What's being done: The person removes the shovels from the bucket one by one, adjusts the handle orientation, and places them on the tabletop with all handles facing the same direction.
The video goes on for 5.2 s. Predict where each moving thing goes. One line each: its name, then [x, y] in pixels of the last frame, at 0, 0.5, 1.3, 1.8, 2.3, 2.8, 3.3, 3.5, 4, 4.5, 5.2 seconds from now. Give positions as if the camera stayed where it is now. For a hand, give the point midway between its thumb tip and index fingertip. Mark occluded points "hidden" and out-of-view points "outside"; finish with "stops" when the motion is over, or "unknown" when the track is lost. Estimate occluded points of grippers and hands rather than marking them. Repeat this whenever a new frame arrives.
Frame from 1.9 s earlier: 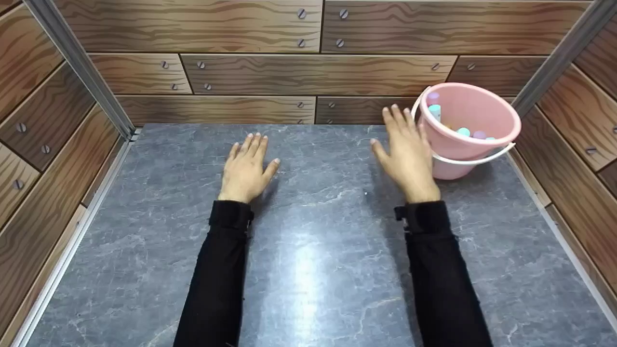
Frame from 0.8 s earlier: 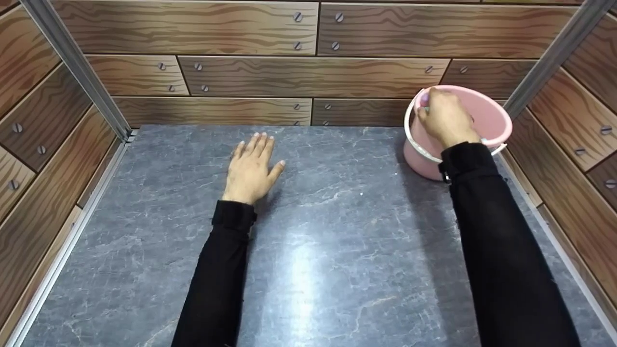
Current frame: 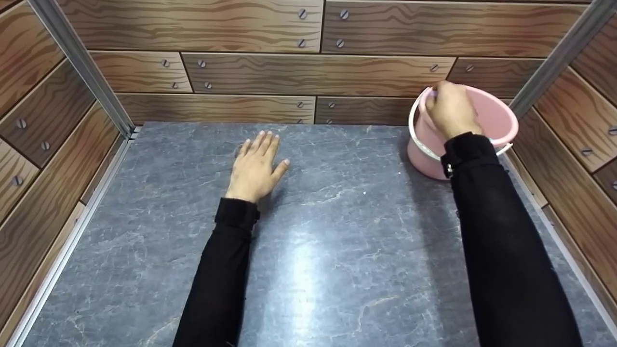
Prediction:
purple toy shovel with pink handle: [433, 94] [446, 78] [454, 87] [466, 83] [469, 78] [468, 73] [453, 76] [445, 80] [426, 82] [408, 89] [382, 102]
left hand: [293, 154] [293, 155] [309, 149] [326, 147] [347, 152] [352, 155] unknown
right hand: [438, 103] [452, 83] [473, 65] [491, 56] [497, 55] [494, 55] [476, 66] [468, 70] [448, 78] [436, 86] [412, 101]

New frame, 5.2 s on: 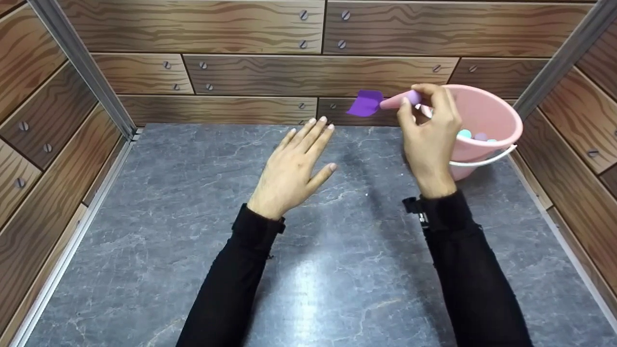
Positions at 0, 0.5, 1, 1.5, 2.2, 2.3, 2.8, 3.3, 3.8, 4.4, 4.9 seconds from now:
purple toy shovel with pink handle: [384, 103] [368, 112] [353, 121] [342, 131] [330, 146] [329, 148] [328, 152] [323, 155] [307, 152] [288, 148] [274, 144]
right hand: [414, 102] [401, 111] [386, 121] [375, 130] [358, 146] [356, 148] [352, 153] [343, 160] [337, 169] [330, 179] [326, 184]

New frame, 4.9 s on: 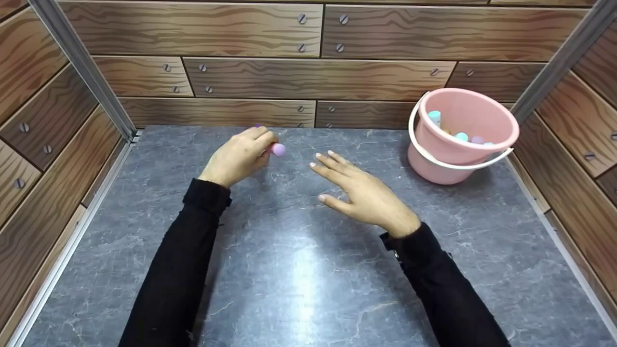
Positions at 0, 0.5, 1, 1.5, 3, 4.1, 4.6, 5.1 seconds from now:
purple toy shovel with pink handle: [272, 147] [261, 143] [245, 138] [231, 137] [219, 142] [221, 140] [217, 144] [217, 144]
left hand: [282, 154] [272, 151] [260, 147] [242, 147] [232, 158] [234, 167] [251, 147] [269, 140]
right hand: [323, 186] [323, 192] [324, 193] [325, 193] [326, 193] [331, 186] [347, 172] [357, 165]

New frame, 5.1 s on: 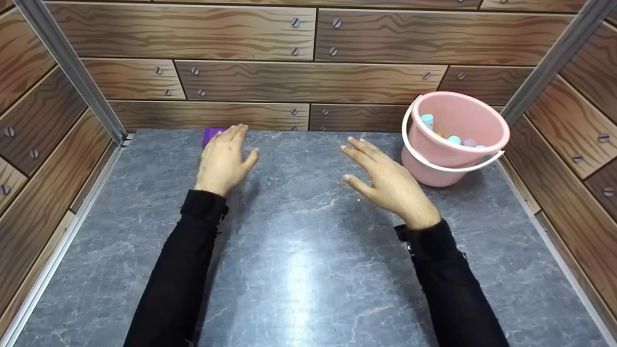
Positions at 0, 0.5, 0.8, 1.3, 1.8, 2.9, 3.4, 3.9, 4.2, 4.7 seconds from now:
left hand: [263, 144] [287, 145] [299, 150] [315, 162] [332, 173] [361, 205] unknown
right hand: [351, 168] [364, 160] [371, 157] unknown

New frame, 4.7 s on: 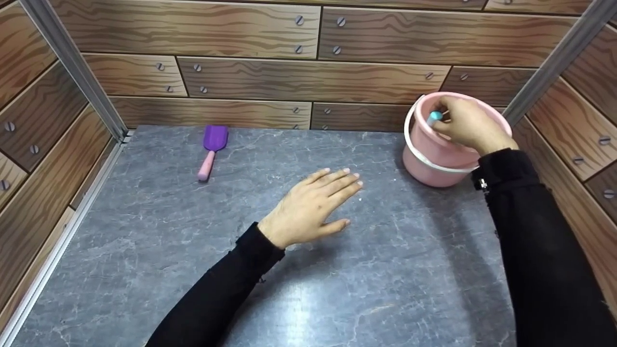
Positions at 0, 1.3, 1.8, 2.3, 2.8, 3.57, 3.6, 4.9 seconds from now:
light blue toy garden tool: [434, 119] [440, 108] [443, 100] [449, 87] [445, 83] [426, 93] [424, 94] [381, 126]
right hand: [437, 127] [452, 96] [461, 85] [468, 74] [465, 72] [447, 91] [445, 92] [403, 130]

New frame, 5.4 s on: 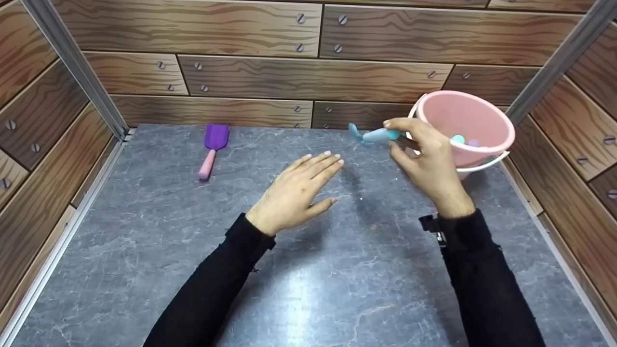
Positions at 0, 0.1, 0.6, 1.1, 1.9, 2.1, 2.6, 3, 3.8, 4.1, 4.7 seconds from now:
light blue toy garden tool: [373, 135] [370, 138] [362, 146] [355, 155] [343, 173] [338, 175] [333, 182] [329, 180] [299, 162] [287, 156] [261, 150]
right hand: [397, 140] [395, 142] [391, 152] [385, 162] [371, 177] [368, 180] [360, 187] [357, 183] [347, 185] [344, 186] [340, 194]

